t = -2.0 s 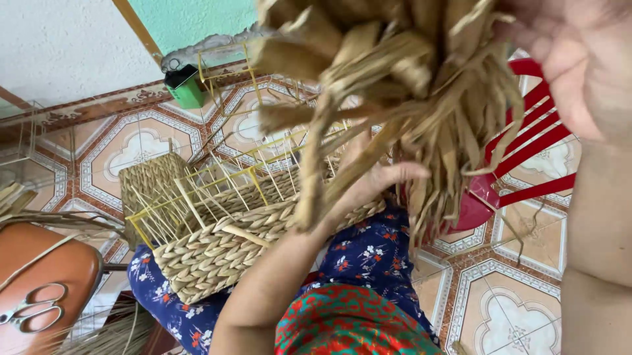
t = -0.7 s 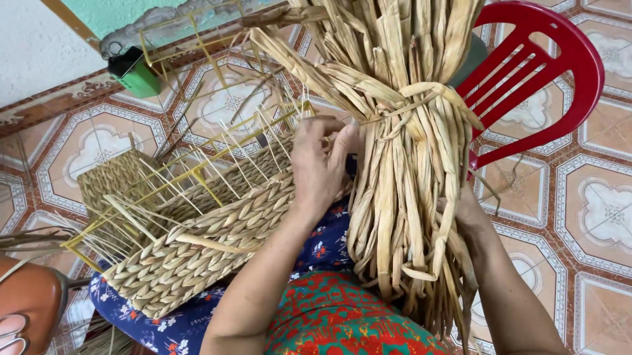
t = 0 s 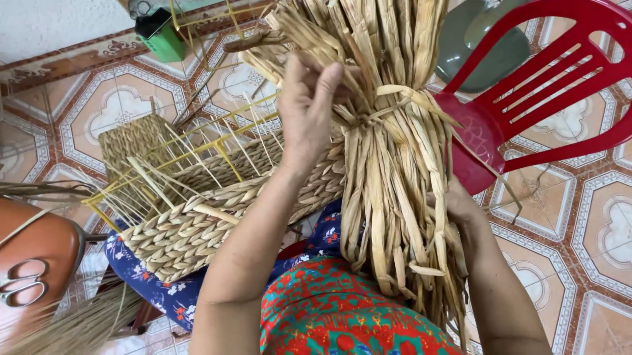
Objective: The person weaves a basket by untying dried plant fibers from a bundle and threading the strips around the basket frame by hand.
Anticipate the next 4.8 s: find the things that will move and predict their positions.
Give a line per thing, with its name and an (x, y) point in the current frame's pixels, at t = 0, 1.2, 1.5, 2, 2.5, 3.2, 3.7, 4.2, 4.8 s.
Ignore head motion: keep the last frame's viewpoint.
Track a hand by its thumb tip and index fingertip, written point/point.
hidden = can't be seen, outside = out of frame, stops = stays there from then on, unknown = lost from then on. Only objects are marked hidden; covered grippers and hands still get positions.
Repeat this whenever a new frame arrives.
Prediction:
bundle of dried plant fibers: (395, 138) (363, 122) (365, 121) (383, 123) (533, 139) (477, 156) (472, 150) (457, 150) (468, 158)
left hand: (327, 63)/(324, 69) (316, 76)/(318, 72) (265, 113)/(258, 93) (409, 163)/(344, 117) (555, 174)/(490, 104) (435, 207)/(438, 188) (413, 208)/(420, 197) (433, 114)/(418, 71) (369, 54)/(387, 62)
right hand: (427, 196)/(428, 163) (357, 166)/(390, 98) (363, 153)/(417, 84) (390, 116)/(395, 95) (560, 113)/(559, 99) (457, 146)/(496, 107) (461, 101)/(461, 100) (428, 98)/(425, 82) (424, 196)/(434, 180)

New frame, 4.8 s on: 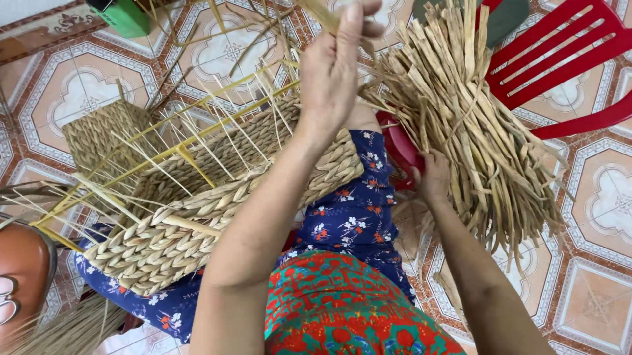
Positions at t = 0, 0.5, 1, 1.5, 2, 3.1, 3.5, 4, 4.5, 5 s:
partly woven basket with yellow frame: (207, 182) (207, 182) (207, 182) (207, 182) (207, 182) (207, 182) (207, 182) (207, 182) (207, 174) (208, 165)
dried fiber strip: (331, 20) (273, 116) (305, 170) (299, 200) (300, 160) (287, 223) (289, 223) (288, 225) (257, 199) (170, 186)
left hand: (355, 22)/(374, 30) (257, 107)/(290, 101) (281, 162)/(287, 146) (277, 222)/(262, 158) (292, 170)/(269, 160) (231, 196)/(231, 190) (243, 199)/(243, 195) (259, 203)/(265, 199) (185, 227)/(175, 217) (153, 207)/(138, 203)
right hand: (413, 167)/(423, 150) (421, 125)/(427, 109) (330, 185)/(331, 175) (316, 187)/(317, 178) (328, 188)/(332, 178) (389, 150)/(390, 158) (413, 142)/(385, 148) (399, 130)/(396, 121) (236, 160)/(222, 157) (172, 192)/(164, 185)

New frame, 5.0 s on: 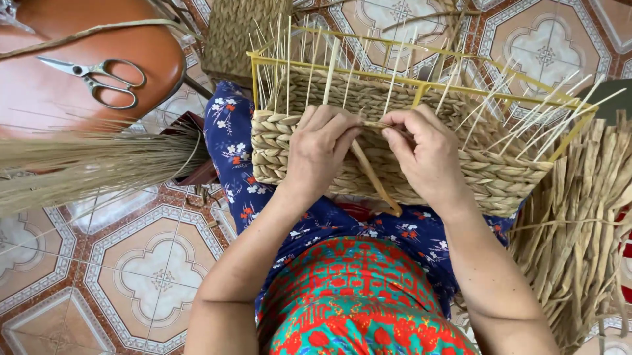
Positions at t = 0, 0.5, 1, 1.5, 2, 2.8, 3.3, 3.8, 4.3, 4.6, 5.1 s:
dried fiber strip: (395, 128) (377, 132) (397, 149) (395, 151) (395, 170) (412, 181) (446, 151) (481, 118) (478, 121) (479, 133) (556, 118)
left hand: (357, 131)/(357, 119) (352, 149)/(348, 142) (365, 121)/(363, 109) (373, 129)/(364, 120) (377, 125)/(378, 121) (374, 135)/(376, 116) (393, 149)/(400, 141) (395, 138)/(392, 132) (392, 139)/(386, 135) (395, 145)/(391, 140) (402, 135)/(397, 133)
right hand: (384, 133)/(386, 121) (370, 138)/(377, 120) (380, 183)/(391, 172) (414, 150)/(409, 135) (439, 141)/(425, 135) (439, 182)/(442, 174) (438, 158)/(444, 153) (400, 196)/(415, 182) (427, 267)/(419, 261) (446, 154)/(436, 142) (430, 125)/(437, 108)

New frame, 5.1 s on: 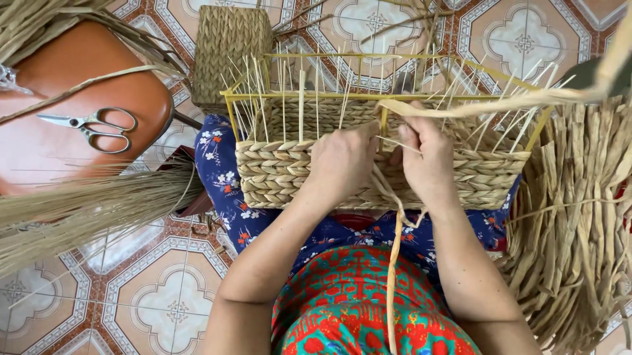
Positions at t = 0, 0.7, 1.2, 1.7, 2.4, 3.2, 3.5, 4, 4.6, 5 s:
dried fiber strip: (513, 102) (333, 107) (358, 109) (391, 125) (481, 177) (465, 163) (443, 179) (460, 187) (429, 182) (420, 178)
left hand: (376, 137)/(372, 136) (374, 135)/(379, 128) (278, 135)/(285, 124) (269, 143)/(276, 134) (292, 144)/(299, 134) (391, 156)/(395, 137) (391, 143)/(386, 131) (382, 148)/(386, 134) (396, 143)/(391, 132) (403, 144)/(410, 131)
right hand: (401, 124)/(404, 108) (415, 134)/(410, 126) (429, 153)/(423, 141) (461, 182)/(455, 174) (533, 201)/(529, 195) (424, 149)/(421, 140) (486, 206)/(481, 198) (401, 125)/(410, 116) (416, 185)/(417, 180) (422, 158)/(432, 149)

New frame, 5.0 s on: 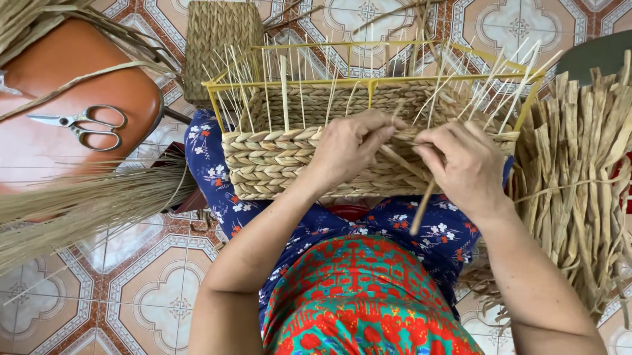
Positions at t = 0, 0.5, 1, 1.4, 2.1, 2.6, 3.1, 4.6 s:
partly woven basket with yellow frame: (367, 123) (371, 123) (375, 127) (372, 127) (375, 129) stops
dried fiber strip: (415, 170) (418, 181) (484, 140) (500, 113) (499, 234) (474, 244) (492, 230) (485, 243)
left hand: (396, 136)/(403, 122) (392, 129)/(395, 124) (398, 139)/(395, 129) (404, 132)/(403, 125) (421, 130)/(421, 133) (416, 134)/(416, 111) (433, 161)/(429, 155) (442, 135)/(442, 120)
right hand: (417, 149)/(426, 139) (410, 187)/(418, 172) (434, 146)/(428, 124) (467, 138)/(454, 131) (456, 154)/(462, 147) (418, 181)/(430, 170) (463, 165)/(455, 148) (455, 157)/(468, 155)

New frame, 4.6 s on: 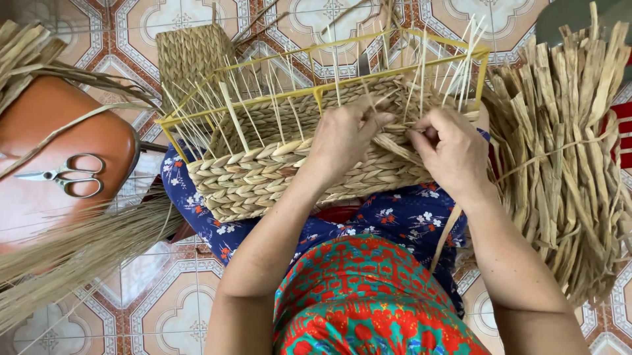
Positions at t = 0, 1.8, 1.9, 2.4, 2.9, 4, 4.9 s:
partly woven basket with yellow frame: (331, 128) (327, 121) (325, 122) stops
dried fiber strip: (454, 215) (449, 173) (448, 174) (450, 197) (444, 209) (423, 142) (439, 154)
dried fiber strip: hidden hidden (520, 163) (403, 124) (462, 121) (477, 102) (444, 121)
left hand: (388, 119)/(387, 104) (364, 135)/(362, 117) (370, 130)/(366, 111) (368, 137)/(366, 130) (371, 140)/(372, 131) (380, 131)/(384, 117) (393, 116)/(393, 105)
right hand: (413, 137)/(423, 132) (557, 178)/(560, 157) (522, 171)/(522, 151) (398, 127)/(404, 117) (380, 134)/(387, 122) (433, 96)/(431, 98) (453, 135)/(466, 125)

